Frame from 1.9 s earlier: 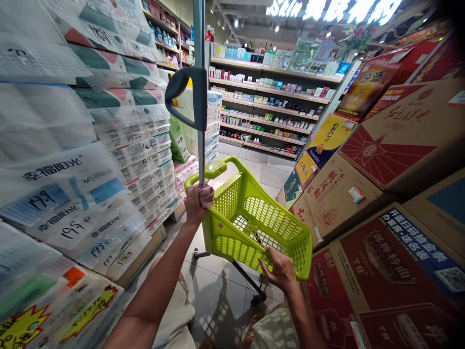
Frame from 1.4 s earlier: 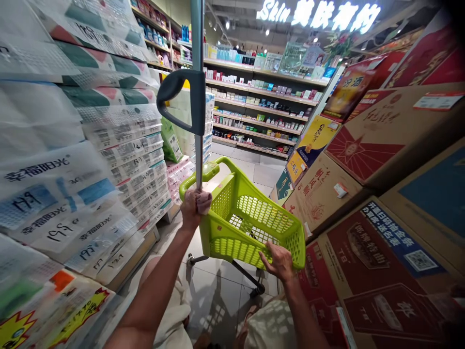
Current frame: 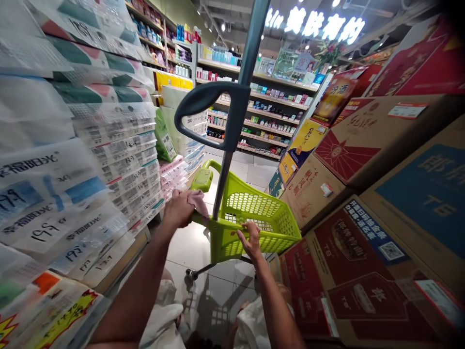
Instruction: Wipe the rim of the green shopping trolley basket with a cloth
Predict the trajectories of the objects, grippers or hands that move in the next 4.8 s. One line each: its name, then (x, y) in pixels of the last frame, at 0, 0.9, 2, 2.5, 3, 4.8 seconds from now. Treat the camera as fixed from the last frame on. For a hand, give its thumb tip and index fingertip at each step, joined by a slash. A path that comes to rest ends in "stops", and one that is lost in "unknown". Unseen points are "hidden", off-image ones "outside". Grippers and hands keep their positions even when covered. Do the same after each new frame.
green shopping trolley: (247, 218) (248, 216) (245, 209) (245, 207) (245, 210) (240, 210)
pink cloth: (197, 203) (204, 218) hidden (217, 189) (219, 192) (204, 192)
left hand: (196, 201)/(195, 197) (206, 212)/(204, 207) unknown
right hand: (240, 231)/(242, 229) (253, 226)/(253, 231) (253, 228)/(250, 220) (260, 220)/(258, 218) (268, 222)/(265, 222) (258, 236)/(259, 241)

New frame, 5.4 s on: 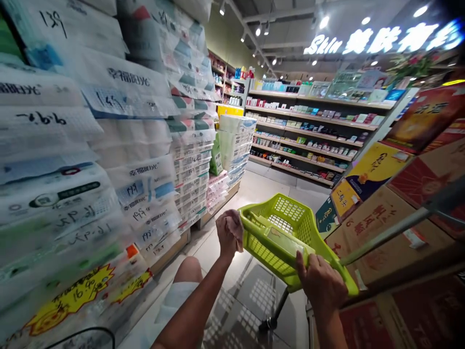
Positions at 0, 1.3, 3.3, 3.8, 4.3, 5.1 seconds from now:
green shopping trolley: (285, 238) (281, 240) (295, 234) (296, 233) (296, 231) (289, 242)
pink cloth: hidden (233, 218) (250, 245) hidden hidden (272, 240)
right hand: (299, 256)/(312, 271) (301, 262)/(311, 275) (286, 267)/(290, 267) (285, 266)/(288, 265) (288, 264)/(290, 265) (316, 286)/(315, 285)

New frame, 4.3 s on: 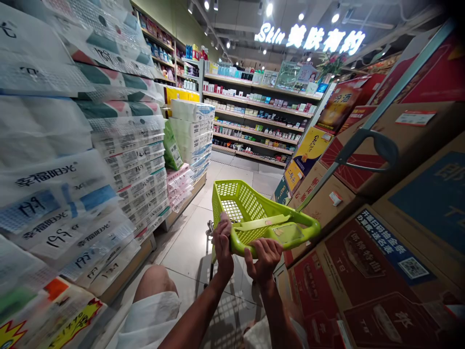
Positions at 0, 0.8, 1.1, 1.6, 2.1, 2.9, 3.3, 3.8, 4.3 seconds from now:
green shopping trolley: (253, 215) (248, 227) (247, 225) (245, 226) (240, 226) (239, 228) (241, 225) (243, 226) (244, 222)
pink cloth: hidden (234, 229) (237, 230) (225, 232) (196, 226) (192, 225) (195, 223) (216, 235) (256, 251)
right hand: (248, 248)/(249, 248) (271, 261)/(270, 259) (272, 257)/(274, 266) (266, 243)/(263, 236) (258, 244)/(257, 241) (256, 246)/(255, 241) (254, 247)/(255, 239) (258, 248)/(259, 236) (279, 249)/(275, 242)

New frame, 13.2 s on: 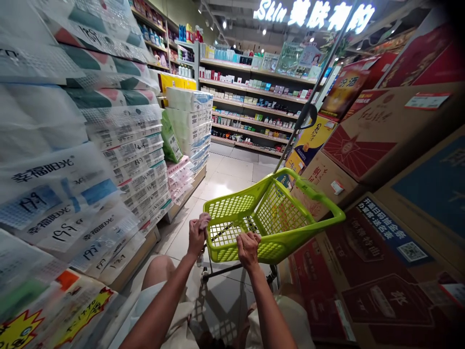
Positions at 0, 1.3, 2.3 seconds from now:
green shopping trolley: (258, 221) (246, 214) (253, 222)
pink cloth: (203, 221) (198, 226) (230, 234)
left hand: (203, 230)/(205, 224) (203, 228)/(204, 223) (229, 234)/(234, 229)
right hand: (240, 237)/(239, 246) (236, 252)/(237, 261) (233, 269)/(246, 270)

